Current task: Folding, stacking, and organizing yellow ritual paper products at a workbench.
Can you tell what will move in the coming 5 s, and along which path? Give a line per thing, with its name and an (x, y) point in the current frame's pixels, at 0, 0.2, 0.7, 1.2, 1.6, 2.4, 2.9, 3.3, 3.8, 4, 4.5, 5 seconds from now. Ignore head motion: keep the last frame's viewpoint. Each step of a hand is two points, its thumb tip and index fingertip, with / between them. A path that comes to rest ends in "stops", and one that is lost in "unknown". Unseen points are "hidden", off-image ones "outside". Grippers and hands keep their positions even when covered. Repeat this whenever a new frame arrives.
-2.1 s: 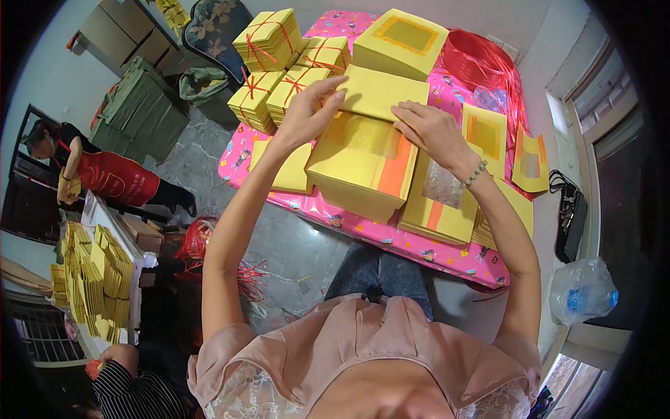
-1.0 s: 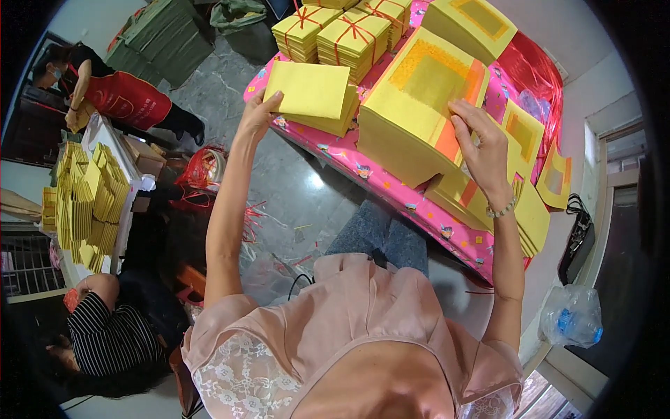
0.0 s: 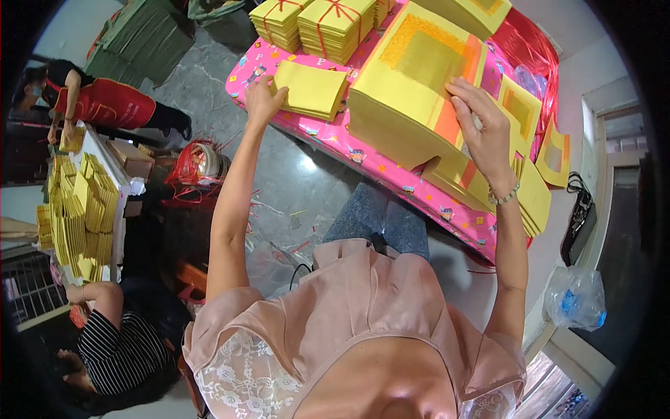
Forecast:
yellow ritual paper sheaf: (309, 88) (298, 75) stops
yellow ritual paper sheaf: (421, 68) (421, 68) (436, 68) (441, 67) (442, 59) (442, 34) (441, 40) (438, 40) (437, 42) (439, 41) (448, 35) (449, 35)
left hand: (286, 90)/(270, 76) (278, 82)/(263, 65) (393, 117)/(401, 92) (400, 112)/(404, 100) (402, 97)/(396, 90) (441, 83)/(452, 43) (444, 88)/(451, 42) (441, 87)/(450, 42) (440, 86)/(448, 45) (441, 86)/(447, 47) (437, 88)/(441, 49) (435, 91)/(438, 51)
right hand: (457, 101)/(453, 88) (448, 113)/(448, 97) (443, 132)/(447, 125) (445, 122)/(442, 121) (445, 121)/(446, 112) (466, 32)/(468, 36) (442, 21)/(441, 21) (438, 18)/(434, 19) (438, 21)/(433, 20) (441, 23)/(437, 19) (446, 83)/(452, 55) (445, 90)/(450, 56)

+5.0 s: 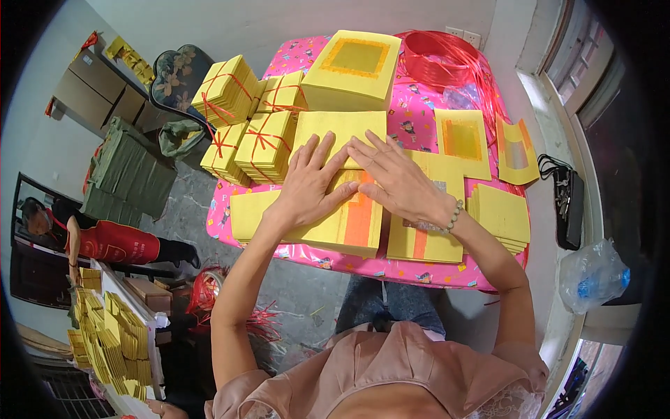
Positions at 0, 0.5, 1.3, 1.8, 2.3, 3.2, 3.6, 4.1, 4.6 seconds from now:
yellow ritual paper sheaf: (340, 135) (325, 149) (312, 169) (243, 307) (209, 257) (249, 235) (244, 242) (243, 231) (243, 231)
yellow ritual paper sheaf: (343, 217) (343, 217) (343, 217) (343, 217) (343, 217) (343, 217) (343, 217) (343, 217) (322, 194)
left hand: (356, 188)/(348, 145) (345, 197)/(336, 148) (299, 157)/(286, 135) (276, 194)/(270, 175) (223, 219)/(222, 201) (254, 217)/(240, 210) (269, 219)/(260, 210) (271, 219)/(258, 205) (299, 223)/(296, 205)
right hand: (361, 184)/(356, 147) (367, 192)/(353, 159) (369, 159)/(367, 145) (336, 244)/(326, 226) (368, 230)/(361, 206) (376, 223)/(366, 206) (376, 223)/(365, 208) (367, 240)/(366, 221) (361, 231)/(362, 226)

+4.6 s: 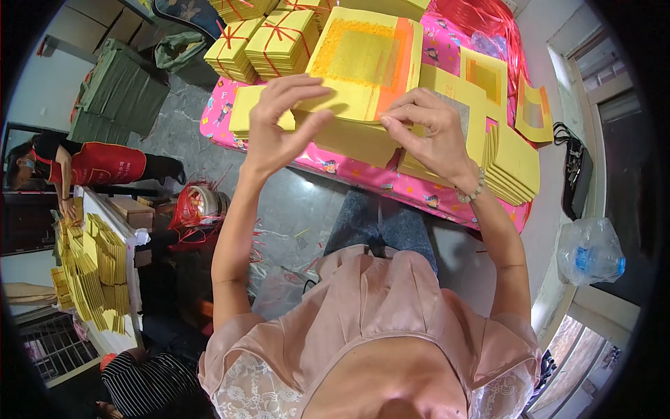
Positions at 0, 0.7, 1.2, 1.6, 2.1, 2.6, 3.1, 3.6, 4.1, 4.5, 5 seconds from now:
yellow ritual paper sheaf: (363, 63) (363, 59) (364, 60) (363, 61) (363, 58) (369, 46) (372, 30) (373, 38) (372, 40) (373, 40) (372, 34)
left hand: (320, 104)/(320, 84) (351, 113)/(351, 103) (350, 113)/(349, 103) (352, 114)/(349, 102) (353, 110)/(348, 99) (351, 87)/(351, 76) (384, 73)/(384, 31) (389, 76)/(385, 32) (389, 79)/(387, 34) (390, 80)/(386, 38) (389, 81)/(383, 42)
right hand: (388, 123)/(389, 119) (385, 108)/(390, 114) (385, 108)/(390, 113) (385, 109)/(388, 116) (384, 104)/(388, 113) (391, 98)/(399, 87) (402, 13)/(408, 13) (374, 11)/(372, 8) (370, 13)/(367, 13) (370, 15)/(367, 15) (394, 67)/(388, 42)

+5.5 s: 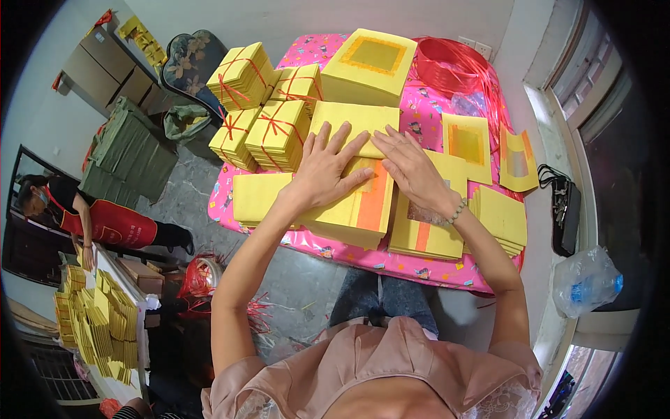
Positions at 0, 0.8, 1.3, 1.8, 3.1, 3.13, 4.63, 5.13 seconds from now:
yellow ritual paper sheaf: (355, 126) (356, 127) (356, 128) (354, 132) (319, 169) (319, 170) (269, 196) (271, 197)
left hand: (370, 175)/(365, 133) (372, 176)/(364, 133) (365, 180)/(362, 137) (353, 184)/(356, 144) (285, 175)/(282, 155) (284, 177)/(281, 157) (251, 198)/(244, 192) (255, 199)/(242, 193)
right hand: (386, 162)/(374, 138) (387, 156)/(375, 135) (387, 175)/(373, 151) (390, 175)/(372, 154) (375, 179)/(385, 155) (376, 178)/(389, 152) (376, 175)/(374, 170) (379, 175)/(375, 169)

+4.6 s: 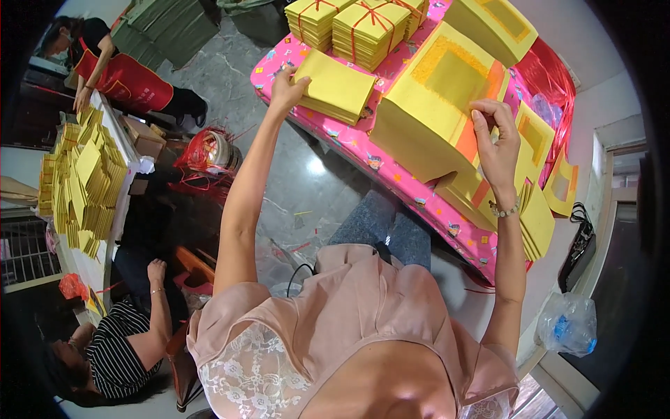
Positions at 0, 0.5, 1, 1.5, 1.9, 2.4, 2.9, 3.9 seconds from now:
yellow ritual paper sheaf: (448, 86) (448, 86) (448, 86) (448, 86) (450, 81) (450, 83) (455, 78) (458, 58)
left hand: (309, 78)/(302, 70) (313, 80)/(300, 69) (311, 80)/(304, 66) (351, 63)/(348, 50) (435, 140)/(440, 119) (436, 138)/(439, 123) (441, 127)/(439, 116) (470, 105)/(483, 67)
right hand: (477, 113)/(475, 107) (478, 114)/(477, 108) (465, 156)/(478, 133) (466, 162)/(476, 151) (469, 152)/(470, 148) (468, 150)/(470, 150) (473, 143)/(475, 139) (495, 65)/(496, 79)

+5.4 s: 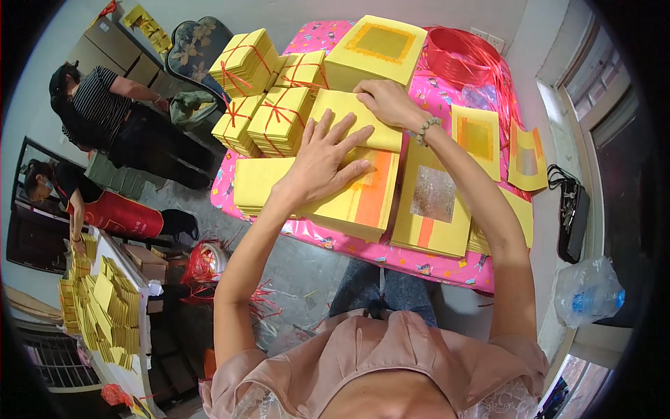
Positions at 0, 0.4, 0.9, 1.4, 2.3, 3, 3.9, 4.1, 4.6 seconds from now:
right hand: (360, 95)/(359, 93) (363, 122)/(361, 106) (391, 154)/(403, 138) (388, 146)/(396, 137) (396, 143)/(402, 127) (390, 172)/(376, 148) (388, 168)/(374, 147) (387, 165)/(375, 145) (385, 142)/(387, 131)

